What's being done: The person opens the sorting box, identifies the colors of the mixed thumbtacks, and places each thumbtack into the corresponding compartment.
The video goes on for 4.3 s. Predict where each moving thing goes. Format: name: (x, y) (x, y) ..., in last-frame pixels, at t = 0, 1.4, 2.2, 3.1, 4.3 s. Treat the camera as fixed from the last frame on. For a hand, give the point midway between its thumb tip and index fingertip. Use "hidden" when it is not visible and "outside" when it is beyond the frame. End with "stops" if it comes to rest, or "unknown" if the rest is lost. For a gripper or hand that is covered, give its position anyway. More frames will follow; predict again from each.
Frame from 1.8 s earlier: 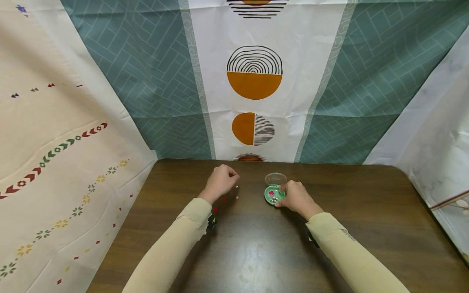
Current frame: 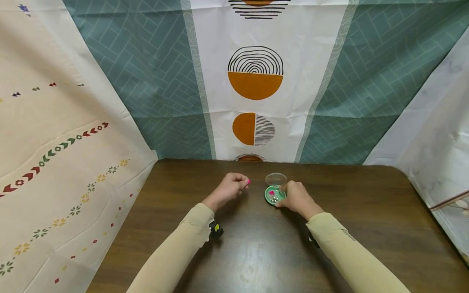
pink thumbtack: (249, 181) (271, 191) (271, 192) (271, 192) hidden
left hand: (246, 183) (269, 188) (266, 189) (260, 182) (236, 186)

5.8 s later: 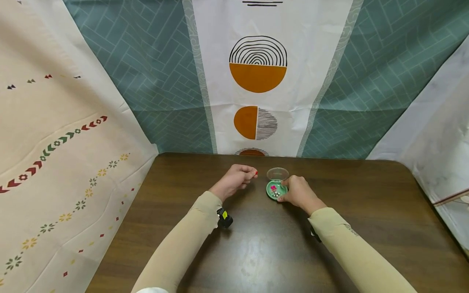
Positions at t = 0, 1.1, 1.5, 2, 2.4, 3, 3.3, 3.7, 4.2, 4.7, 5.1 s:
orange thumbtack: (256, 176) hidden hidden hidden (278, 187) stops
red thumbtack: (225, 185) (225, 185) (225, 185) (225, 185) (225, 185) (225, 185) (226, 185) (228, 184) (231, 182) (244, 173) (255, 170)
left hand: (255, 174) (278, 184) (281, 184) (272, 180) (236, 171) (223, 185) (223, 185) (221, 185) (228, 183) (241, 174) (251, 171)

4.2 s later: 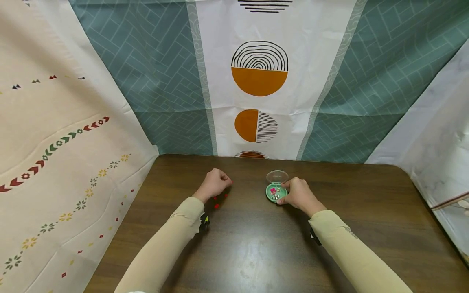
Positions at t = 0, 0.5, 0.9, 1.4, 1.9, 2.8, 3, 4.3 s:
red thumbtack: (232, 184) (245, 175) (255, 172) (272, 180) (278, 186) (279, 189) stops
left hand: (228, 185) (241, 176) (251, 173) (270, 180) (275, 186) (278, 187) (276, 185) (220, 182)

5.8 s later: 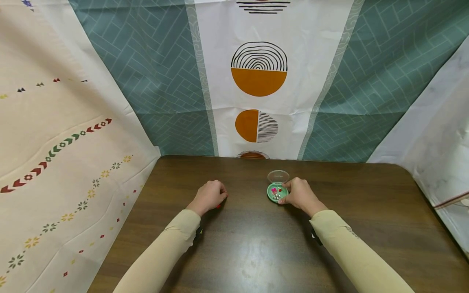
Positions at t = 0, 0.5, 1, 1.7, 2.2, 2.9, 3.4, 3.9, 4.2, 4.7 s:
red thumbtack: (226, 196) (237, 190) (247, 183) (274, 182) (283, 189) stops
left hand: (224, 197) (229, 195) (246, 185) (272, 183) (279, 188) (281, 190) (279, 187) (263, 174) (246, 173) (224, 183)

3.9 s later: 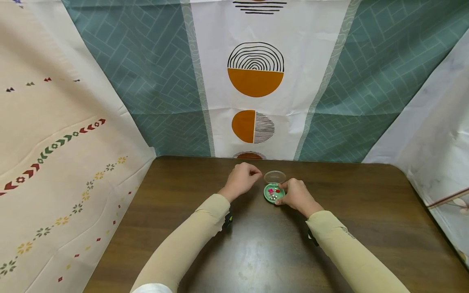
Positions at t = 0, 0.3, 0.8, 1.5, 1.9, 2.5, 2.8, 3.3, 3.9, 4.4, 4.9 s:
red thumbtack: (214, 199) (214, 199) (214, 199) (214, 199) (214, 199) (214, 198) (216, 195) (223, 180) (241, 175) (262, 179) (275, 185)
left hand: (260, 175) (242, 173) (220, 184) (211, 200) (210, 201) (210, 200) (212, 195) (221, 183) (238, 177) (258, 180) (272, 186)

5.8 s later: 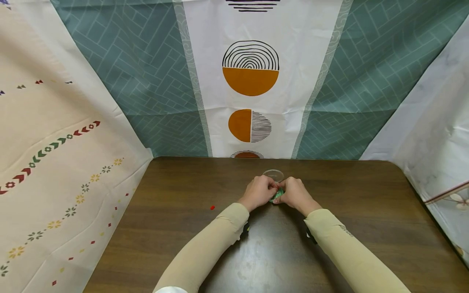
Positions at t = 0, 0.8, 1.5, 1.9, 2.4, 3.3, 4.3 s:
left hand: (274, 190) (263, 182) (233, 180) (215, 189) (209, 209) unknown

